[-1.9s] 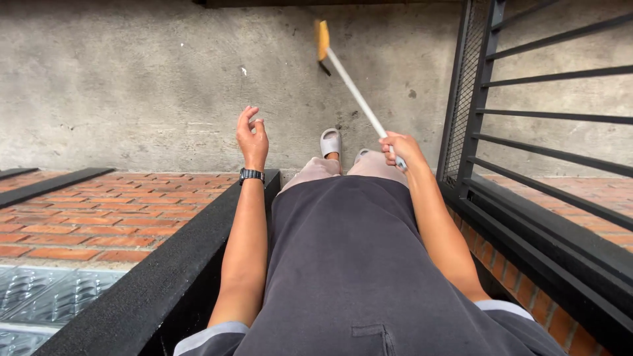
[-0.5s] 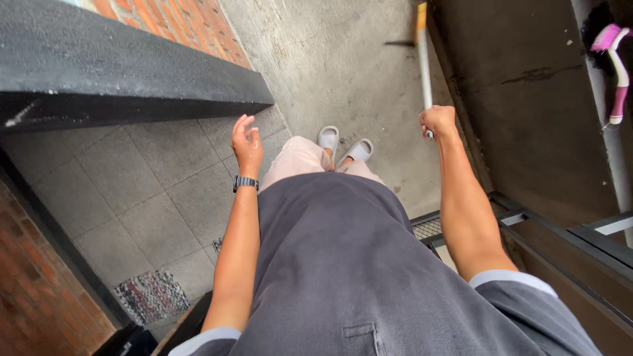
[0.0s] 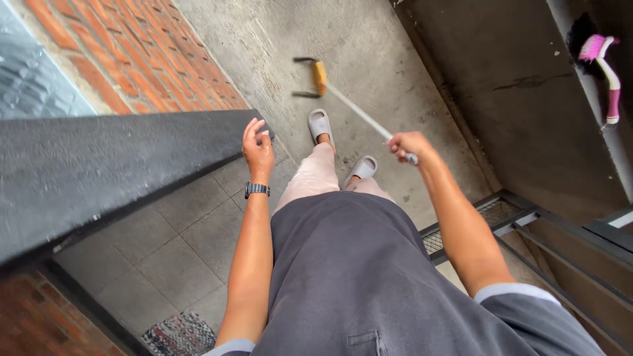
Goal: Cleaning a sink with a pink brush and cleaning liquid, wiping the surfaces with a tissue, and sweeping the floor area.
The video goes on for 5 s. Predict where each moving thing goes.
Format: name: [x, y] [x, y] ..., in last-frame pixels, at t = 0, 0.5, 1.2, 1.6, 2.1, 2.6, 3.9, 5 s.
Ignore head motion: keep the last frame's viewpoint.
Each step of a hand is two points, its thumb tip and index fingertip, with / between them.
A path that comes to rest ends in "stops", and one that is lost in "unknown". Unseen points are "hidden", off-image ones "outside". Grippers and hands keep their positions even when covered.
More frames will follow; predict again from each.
yellow floor squeegee with long white handle: [358, 112] [334, 13] outside outside outside outside outside outside
left hand: [265, 134]/[263, 123] [235, 60]/[232, 47] outside outside outside outside outside outside
right hand: [391, 141]/[392, 144] [360, 77]/[358, 71] outside outside outside outside outside outside

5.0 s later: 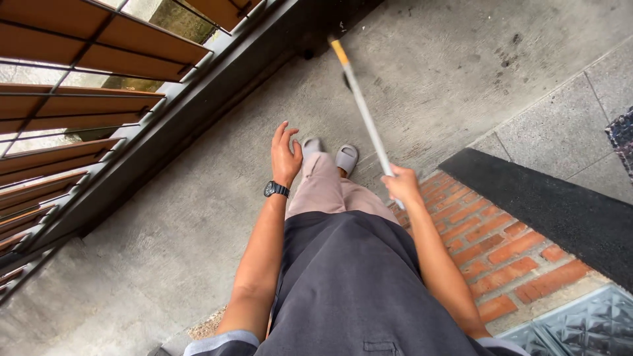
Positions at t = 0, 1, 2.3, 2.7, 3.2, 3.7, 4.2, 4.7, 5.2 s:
yellow floor squeegee with long white handle: [366, 116] outside [585, 4] outside [566, 0] outside outside outside outside
pink and white scrub brush: [259, 8] [259, 8] [259, 8] [259, 8] [259, 8] [259, 8] [259, 8] outside outside
left hand: [294, 142]/[296, 131] [387, 10]/outside [509, 23]/[510, 10] outside [515, 16]/[516, 3] [488, 39]/[485, 26] outside outside outside
right hand: [385, 178]/[386, 165] [547, 76]/[549, 65] outside/[616, 46] outside [596, 59]/[583, 53] outside/[622, 4] outside outside outside

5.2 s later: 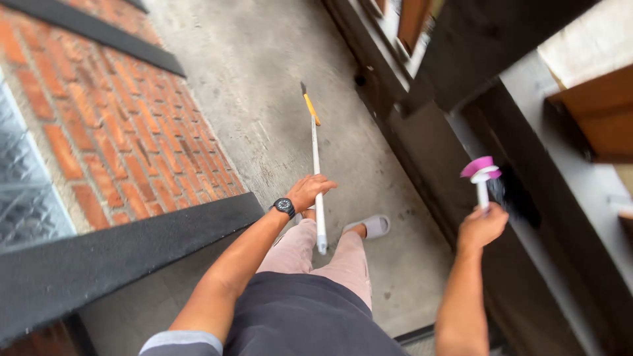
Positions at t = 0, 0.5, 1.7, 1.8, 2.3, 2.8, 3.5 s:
yellow floor squeegee with long white handle: [316, 166] [210, 111] outside outside outside outside outside
pink and white scrub brush: [483, 193] [316, 99] outside outside outside outside outside
left hand: [324, 189]/[334, 185] [237, 134]/[240, 125] outside outside outside outside outside
right hand: [480, 205]/[487, 202] [311, 108]/[319, 104] outside outside outside outside outside

